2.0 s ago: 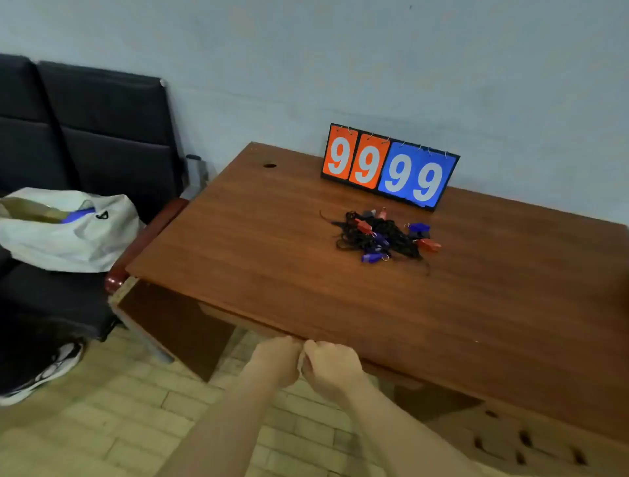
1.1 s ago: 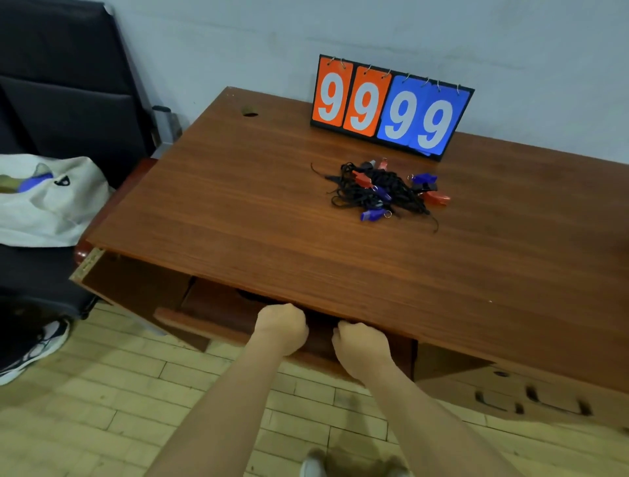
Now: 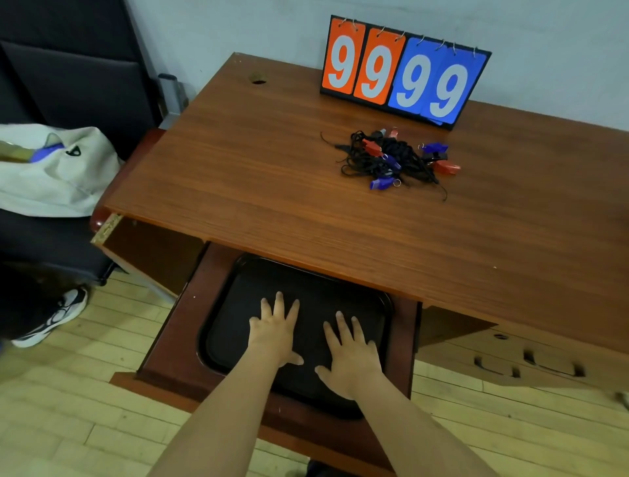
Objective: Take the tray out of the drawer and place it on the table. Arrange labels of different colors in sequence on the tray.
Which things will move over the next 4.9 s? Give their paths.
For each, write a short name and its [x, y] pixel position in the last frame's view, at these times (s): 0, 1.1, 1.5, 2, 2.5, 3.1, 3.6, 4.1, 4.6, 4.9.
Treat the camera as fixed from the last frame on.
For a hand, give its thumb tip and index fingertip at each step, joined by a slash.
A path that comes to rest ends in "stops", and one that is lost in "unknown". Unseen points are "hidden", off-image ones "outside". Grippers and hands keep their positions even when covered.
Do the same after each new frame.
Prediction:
black plastic tray: [295, 334] [298, 359] [322, 348] [451, 334] [592, 332] [597, 257] [573, 209] [569, 205] [576, 204] [576, 204]
left hand: [302, 358]/[295, 296] [212, 291]/[202, 301] [210, 268]/[200, 281] [341, 245]/[323, 260] [468, 245]/[439, 260] [494, 206]/[483, 204] [482, 182]/[478, 182] [489, 178]/[486, 178] [414, 157]/[411, 165] [390, 159]/[385, 163]
right hand: [316, 364]/[327, 319] [399, 337]/[404, 342] [431, 319]/[429, 327] [569, 312]/[562, 322] outside outside outside outside [508, 160]/[505, 150] [446, 159]/[447, 151]

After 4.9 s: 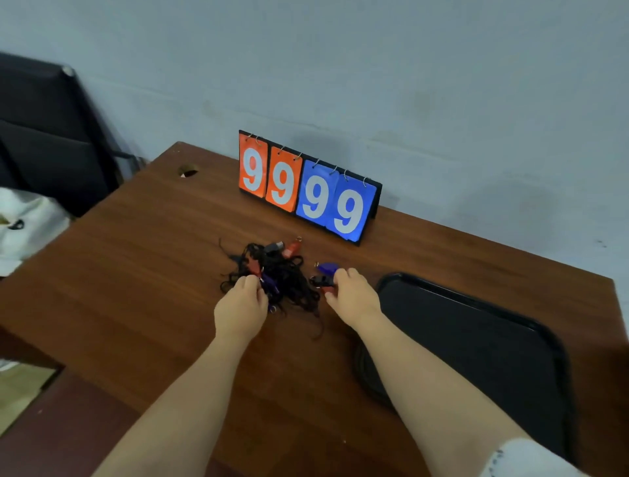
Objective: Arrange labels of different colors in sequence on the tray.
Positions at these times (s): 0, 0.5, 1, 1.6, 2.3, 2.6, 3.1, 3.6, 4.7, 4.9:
red whistle: [329, 291] [330, 294] [370, 305] [426, 348] [414, 327] [402, 327] [396, 295] [396, 296] hidden hidden
red whistle: [254, 267] [259, 269] [271, 262] [322, 274] [390, 291] [390, 288] [396, 265] [398, 273] [428, 290] [433, 289]
left hand: [259, 288]/[256, 290] [266, 268]/[252, 255] [273, 267]/[266, 247] [420, 320]/[427, 322] [418, 300]/[411, 300] [409, 298]/[403, 298] [401, 273]/[402, 267] [405, 274]/[403, 267] [423, 286]/[416, 279] [424, 287]/[420, 276]
right hand: [327, 290]/[333, 278] [323, 294]/[328, 286] [375, 291]/[373, 278] [430, 338]/[424, 330] [417, 326]/[420, 317] [401, 326]/[401, 317] [398, 299]/[405, 296] [397, 299]/[402, 299] [439, 291]/[429, 280] [442, 291]/[433, 283]

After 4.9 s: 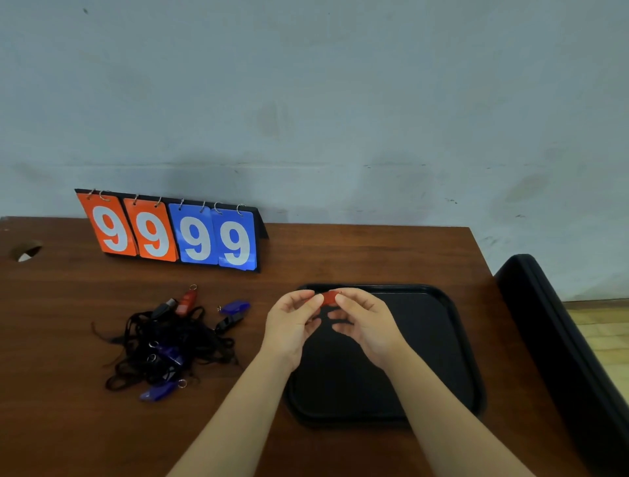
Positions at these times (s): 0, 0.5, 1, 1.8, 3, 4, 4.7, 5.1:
red whistle: [329, 298] [328, 295] [324, 296] [323, 313] [318, 309] stops
red whistle: [186, 302] [186, 302] [186, 302] [186, 302] [186, 302] [194, 299] [267, 285] [317, 283]
blue whistle: [234, 308] [234, 308] [234, 308] [234, 308] [234, 308] [234, 308] [241, 307] [256, 287]
left hand: [321, 300]/[315, 290] [323, 311]/[317, 298] [310, 312]/[312, 306] [320, 333]/[319, 333] [305, 306]/[304, 297] [194, 303]/[184, 299] [243, 305]/[227, 292] [261, 288]/[260, 284]
right hand: [337, 298]/[327, 293] [343, 280]/[337, 276] [341, 284]/[334, 278] [331, 295]/[330, 298] [318, 311]/[321, 302] [246, 306]/[242, 300] [263, 281]/[259, 279] [319, 276]/[307, 274]

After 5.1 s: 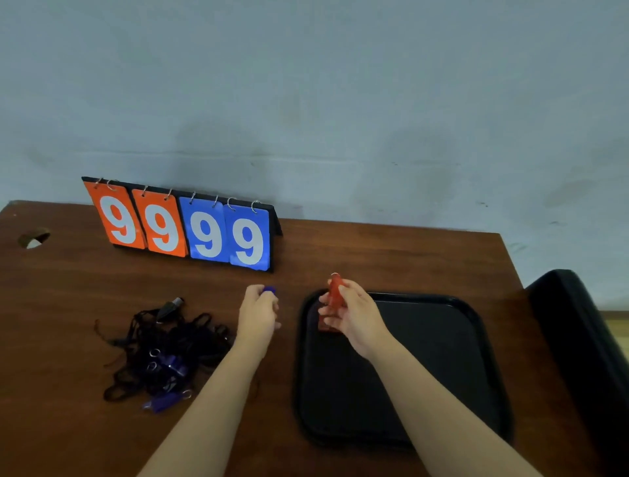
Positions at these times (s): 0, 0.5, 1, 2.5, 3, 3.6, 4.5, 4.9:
red whistle: [336, 292] [360, 307] [355, 309] [346, 320] stops
blue whistle: [269, 291] [328, 297] [330, 283] [344, 297] [352, 297] [361, 308] [358, 315] [357, 315]
left hand: [275, 293]/[274, 289] [352, 295]/[350, 308] [348, 288]/[344, 290] [345, 305]/[355, 291] [337, 280]/[339, 273] [359, 283]/[357, 276] [356, 291]/[354, 283] [354, 287]/[347, 281]
right hand: [338, 284]/[325, 280] [360, 314]/[357, 303] [361, 318]/[361, 311] [357, 299]/[353, 283] [363, 304]/[361, 299] [368, 317]/[370, 316] [360, 325]/[363, 325] [360, 320]/[363, 324]

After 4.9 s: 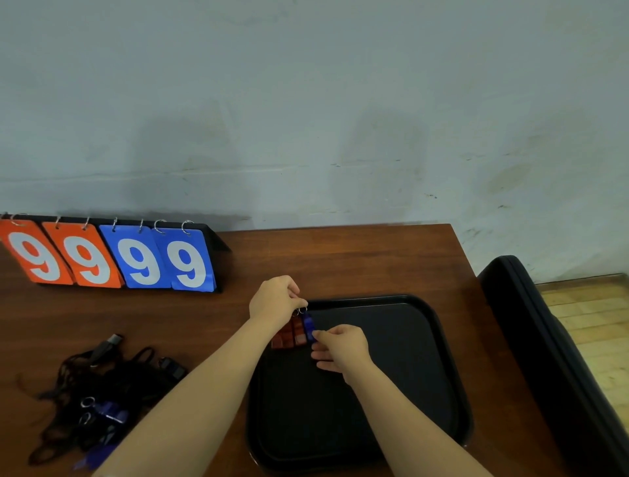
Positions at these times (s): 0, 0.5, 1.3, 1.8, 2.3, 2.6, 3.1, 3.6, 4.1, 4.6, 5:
blue whistle: [111, 412] [111, 412] [128, 407] [139, 404] [275, 370] [325, 371] [341, 373] [328, 341] [321, 325] stops
blue whistle: [96, 456] [96, 456] [102, 463] [57, 471] [211, 420] hidden hidden hidden hidden hidden hidden
left hand: [306, 297]/[299, 291] [212, 308]/[209, 316] [116, 465]/[97, 450] [44, 456]/[56, 434] [210, 368]/[226, 383] [273, 367]/[292, 372] [330, 357]/[333, 353] [326, 315]/[325, 317] [320, 301]/[316, 304] [316, 293]/[309, 291] [289, 344]/[274, 312]
right hand: [314, 332]/[318, 335] [260, 320]/[263, 338] [108, 422]/[109, 402] [133, 401]/[135, 365] [272, 360]/[272, 345] [321, 363]/[320, 352] [348, 386]/[343, 368] [336, 349]/[339, 344] [329, 332]/[330, 329] [329, 325]/[331, 326] [321, 347]/[316, 305]

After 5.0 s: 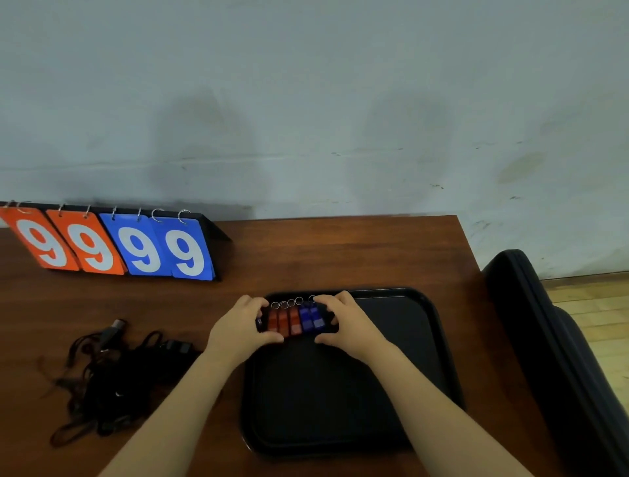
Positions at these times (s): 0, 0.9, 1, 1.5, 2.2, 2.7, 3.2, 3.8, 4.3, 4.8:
blue whistle: hidden hidden hidden hidden [334, 341] [353, 356] [335, 330] [325, 319] stops
left hand: [284, 334]/[270, 302] [287, 335]/[272, 302] [286, 334]/[272, 302] [251, 306]/[262, 304] [325, 324]/[333, 305] [342, 327]/[337, 312] [330, 301]/[334, 294] [325, 292]/[325, 285] [318, 289]/[316, 282] [264, 324]/[258, 319]
right hand: [315, 338]/[313, 296] [310, 334]/[312, 302] [310, 334]/[311, 303] [310, 330]/[313, 305] [341, 355]/[340, 347] [364, 374]/[362, 360] [342, 339]/[345, 335] [332, 324]/[333, 324] [329, 322]/[333, 325] [302, 335]/[306, 340]

